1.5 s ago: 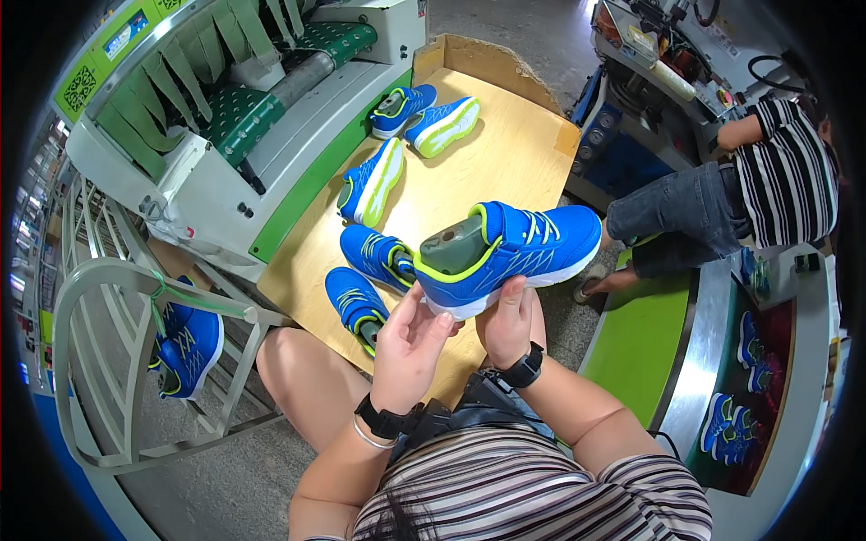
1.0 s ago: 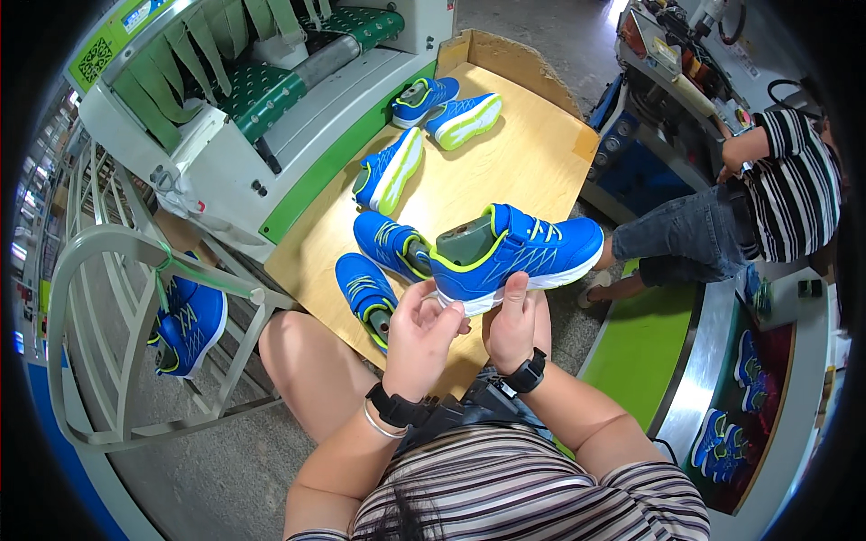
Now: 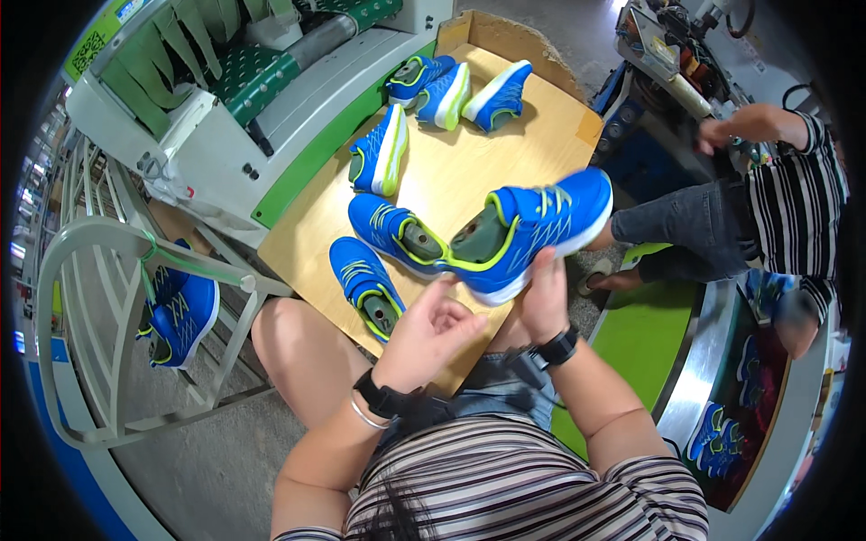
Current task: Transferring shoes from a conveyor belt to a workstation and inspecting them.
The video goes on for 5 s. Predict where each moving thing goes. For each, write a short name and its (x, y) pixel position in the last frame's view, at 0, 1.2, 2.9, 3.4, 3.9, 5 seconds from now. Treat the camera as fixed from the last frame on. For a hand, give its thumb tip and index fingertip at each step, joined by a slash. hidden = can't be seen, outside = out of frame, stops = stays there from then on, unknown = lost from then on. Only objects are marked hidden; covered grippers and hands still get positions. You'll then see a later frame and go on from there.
blue sneaker with lime trim: (530, 233) (475, 197) (505, 231) (491, 253) (493, 249) outside
blue sneaker with lime trim: (444, 97) (444, 97) (444, 97) (444, 97) (444, 97) (463, 89)
left hand: (475, 318)/(465, 285) (369, 285)/(366, 265) unknown
right hand: (538, 247)/(532, 225) (466, 220)/(485, 180) (471, 264)/(489, 223) (488, 311)/(523, 269) (474, 306)/(511, 245) (425, 141)/(427, 89)

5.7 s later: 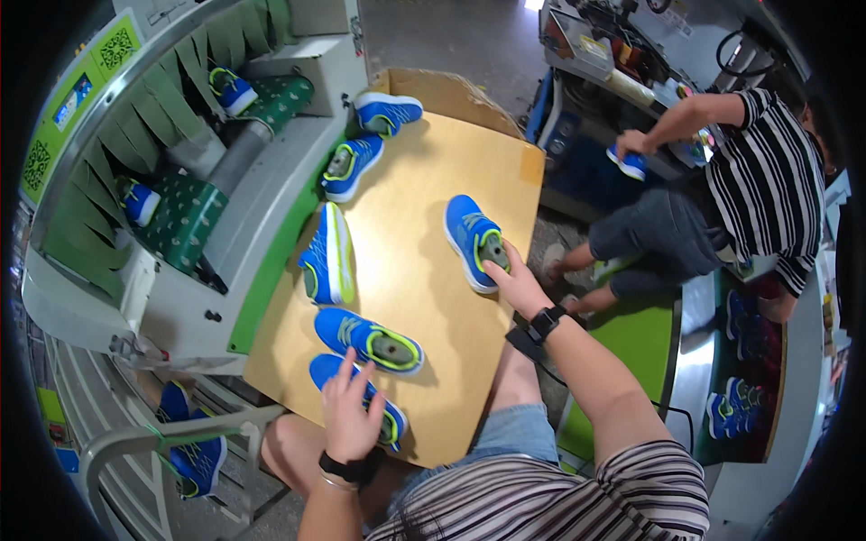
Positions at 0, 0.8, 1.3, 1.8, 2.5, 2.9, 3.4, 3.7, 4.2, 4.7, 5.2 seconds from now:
blue sneaker with lime trim: (474, 243) (286, 361) (183, 243) (173, 230) (153, 212) (153, 212) (153, 212) hidden hidden hidden hidden
blue sneaker with lime trim: (368, 341) (368, 337) (393, 345) (389, 340) (389, 340) (389, 340) (396, 335) hidden hidden hidden hidden
blue sneaker with lime trim: (626, 161) (626, 161) (626, 161) (390, 182) (389, 216) (234, 87) (260, 78) hidden hidden hidden hidden
left hand: (383, 397)/(371, 368) (251, 368)/(303, 339) (152, 258)/(196, 214) (156, 254)/(192, 221) (375, 384)/(350, 344) (402, 387)/(371, 352) (386, 383)/(363, 346) (377, 381)/(347, 347) (333, 344)/(318, 317) unknown
right hand: (487, 265)/(497, 245) (394, 364)/(394, 314) (418, 345)/(415, 313) (378, 207)/(406, 164) (405, 227)/(414, 205) (271, 111)/(246, 82) (418, 377)/(414, 333) (400, 389)/(394, 355) (387, 370)/(387, 336) (385, 370)/(388, 333) (385, 367)/(391, 327)

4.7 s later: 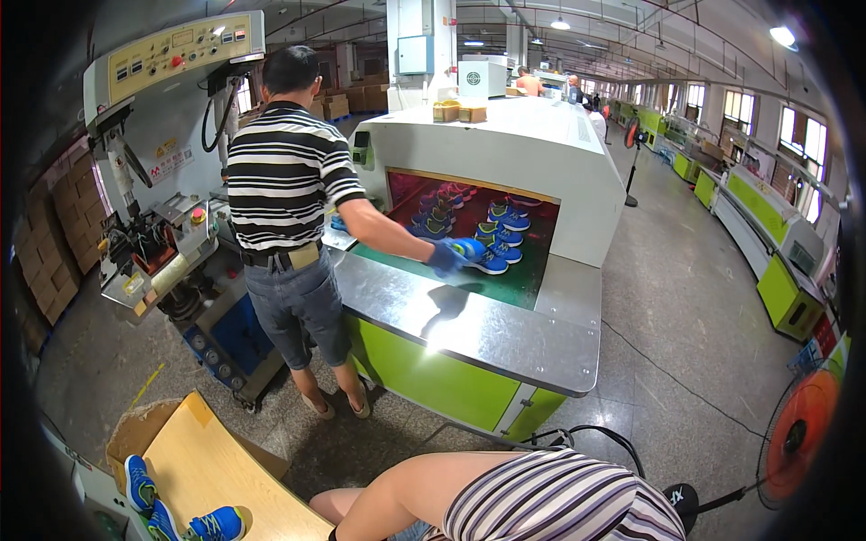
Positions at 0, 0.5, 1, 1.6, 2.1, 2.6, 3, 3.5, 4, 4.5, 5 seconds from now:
blue sneaker with lime trim: hidden hidden hidden (175, 513) (175, 513) (175, 513) (175, 513) (175, 513) (175, 513) outside outside
right hand: outside outside outside outside outside outside outside outside/(213, 537) (219, 506)/(216, 516) outside (282, 527)/(263, 507)

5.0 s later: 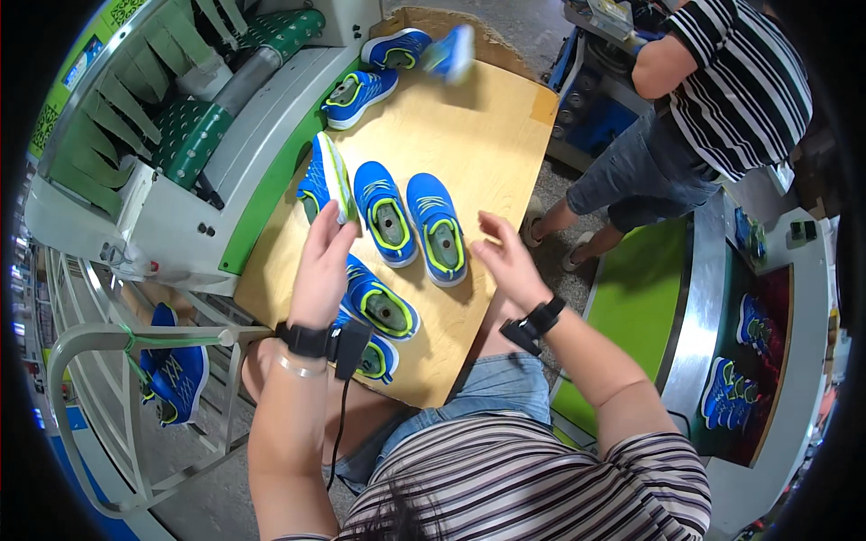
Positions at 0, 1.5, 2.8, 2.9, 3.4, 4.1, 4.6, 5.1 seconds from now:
blue sneaker with lime trim: (371, 354) (371, 354) hidden hidden hidden (344, 342) stops
blue sneaker with lime trim: (449, 54) (449, 54) (460, 202) (449, 218) (417, 216) (437, 225) (430, 232) (430, 232)
blue sneaker with lime trim: hidden hidden (424, 134) (424, 134) (424, 134) (424, 134) (424, 134) (445, 157)
left hand: (353, 227)/(337, 206) (225, 145)/(187, 136) (413, 232)/(395, 209) (411, 252)/(385, 237) (358, 299)/(346, 257) (340, 335)/(318, 302) (345, 352)/(321, 311) (351, 349)/(328, 310)
right hand: (467, 249)/(479, 216) (391, 79)/(399, 74) (420, 225)/(442, 178) (417, 237)/(436, 196) (390, 254)/(401, 193) (471, 209)/(439, 208) (468, 146)/(478, 121) (468, 177)/(480, 165)

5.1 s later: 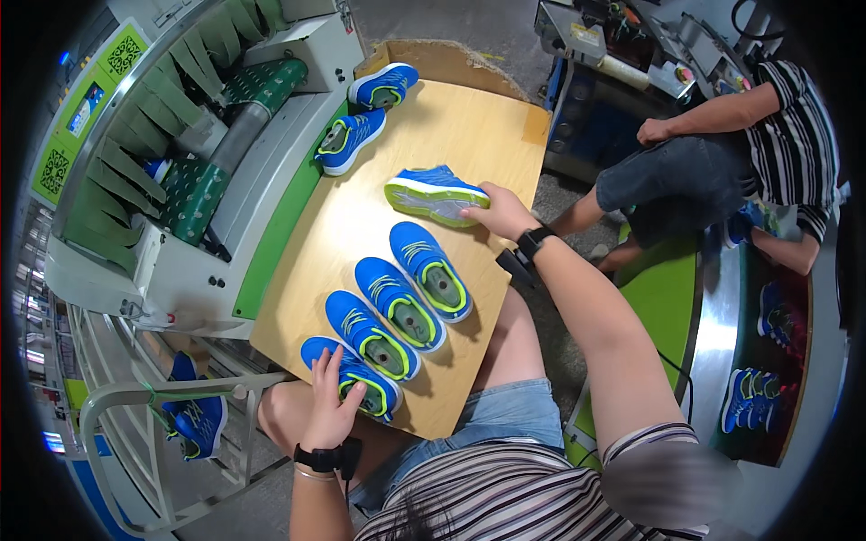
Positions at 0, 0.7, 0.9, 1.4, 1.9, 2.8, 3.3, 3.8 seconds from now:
blue sneaker with lime trim: (350, 141) (350, 141) (350, 141) (350, 141) (350, 141) (407, 210) (343, 271) (276, 289)
blue sneaker with lime trim: (430, 270) (430, 270) (425, 266) (426, 267) (226, 58) (191, 103) stops
blue sneaker with lime trim: (436, 197) (315, 321) (225, 247) (180, 183) (146, 190) stops
left hand: (360, 387)/(337, 351) (282, 344)/(330, 325) (178, 270)/(240, 221) (180, 203)/(204, 181) (321, 284)/(343, 265) (411, 351)/(411, 308) (307, 296)/(369, 267) (267, 318)/(300, 287)
right hand: (464, 213)/(476, 198) (414, 276)/(404, 217) (434, 299)/(438, 251) (446, 295)/(453, 254) (265, 53)/(268, 18) (414, 216)/(413, 194) (399, 303)/(399, 218) (410, 334)/(412, 285)

